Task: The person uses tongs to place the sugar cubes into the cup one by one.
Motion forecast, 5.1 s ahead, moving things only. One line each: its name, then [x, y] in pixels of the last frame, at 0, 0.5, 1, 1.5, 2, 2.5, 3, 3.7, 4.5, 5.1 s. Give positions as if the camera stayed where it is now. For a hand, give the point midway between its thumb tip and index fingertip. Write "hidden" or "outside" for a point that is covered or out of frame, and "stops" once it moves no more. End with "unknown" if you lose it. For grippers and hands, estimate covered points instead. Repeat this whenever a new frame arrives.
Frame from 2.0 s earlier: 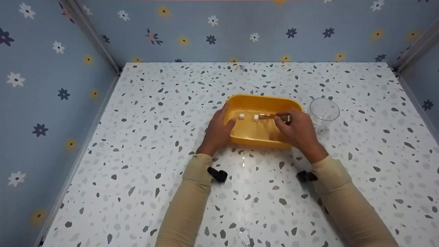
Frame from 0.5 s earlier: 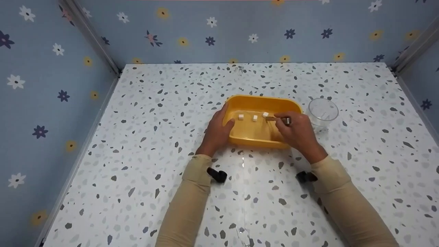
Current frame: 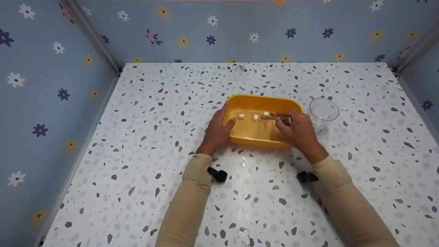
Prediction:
metal tongs: [276, 117] [276, 117] [277, 116] [279, 117] [282, 116] [286, 114] [292, 112] [296, 111] [303, 109] [317, 105]
white sugar cube: [266, 114] [266, 114] [266, 113] [267, 114] [269, 113] [272, 111] [277, 109] [281, 108] [286, 105] hidden
right hand: [271, 114] [270, 114] [271, 113] [274, 113] [277, 112] [281, 110] [287, 107] [293, 105] [301, 102] [315, 98]

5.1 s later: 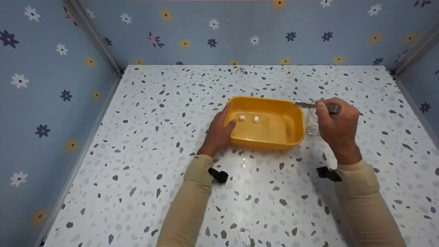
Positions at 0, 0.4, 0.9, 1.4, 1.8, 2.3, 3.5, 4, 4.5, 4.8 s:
metal tongs: [317, 106] [325, 106] [333, 105] [341, 105] [343, 105] [343, 106] [336, 107] [338, 105] [331, 104] [322, 105]
right hand: [314, 100] [324, 99] [332, 99] [341, 100] [343, 100] [344, 102] [340, 105] [341, 99] [333, 99] [322, 100]

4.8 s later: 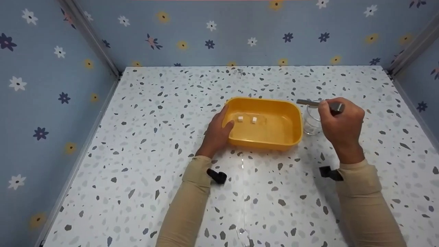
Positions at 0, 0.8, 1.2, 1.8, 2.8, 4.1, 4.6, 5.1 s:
metal tongs: [320, 105] [297, 113] [287, 117] [277, 120] [270, 123] stops
right hand: [320, 101] [295, 109] [284, 112] [274, 116] [266, 121] [262, 125] stops

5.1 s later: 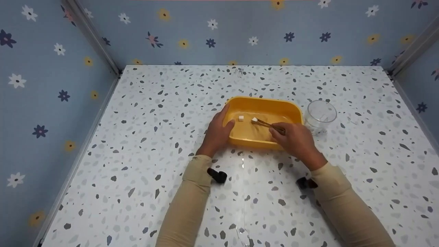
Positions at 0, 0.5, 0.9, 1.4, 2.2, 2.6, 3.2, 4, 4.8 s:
metal tongs: [269, 126] [272, 127] [273, 127] [274, 128] [277, 128] [279, 126] [284, 123] [298, 117] [316, 110]
right hand: [265, 125] [268, 125] [269, 125] [270, 127] [274, 126] [277, 125] [282, 121] [296, 116] [316, 109]

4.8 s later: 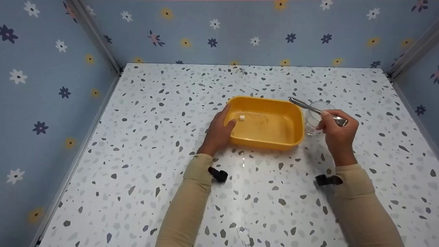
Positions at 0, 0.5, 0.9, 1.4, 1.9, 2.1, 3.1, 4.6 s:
metal tongs: [317, 110] [333, 109] [341, 110] [344, 114] [344, 114] [345, 114] [331, 113] [307, 116]
right hand: [317, 110] [332, 107] [341, 107] [345, 111] [345, 112] [345, 111] [333, 111] [308, 114]

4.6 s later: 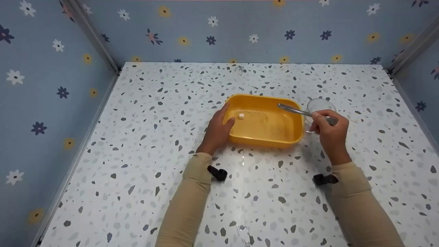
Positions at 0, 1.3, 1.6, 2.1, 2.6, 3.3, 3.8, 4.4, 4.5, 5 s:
metal tongs: [307, 114] [282, 116] [278, 114] [269, 112] [264, 112] [261, 116] [261, 116] [259, 119] stops
right hand: [308, 111] [282, 113] [278, 112] [268, 109] [262, 112] [257, 116] [257, 116] [254, 120] stops

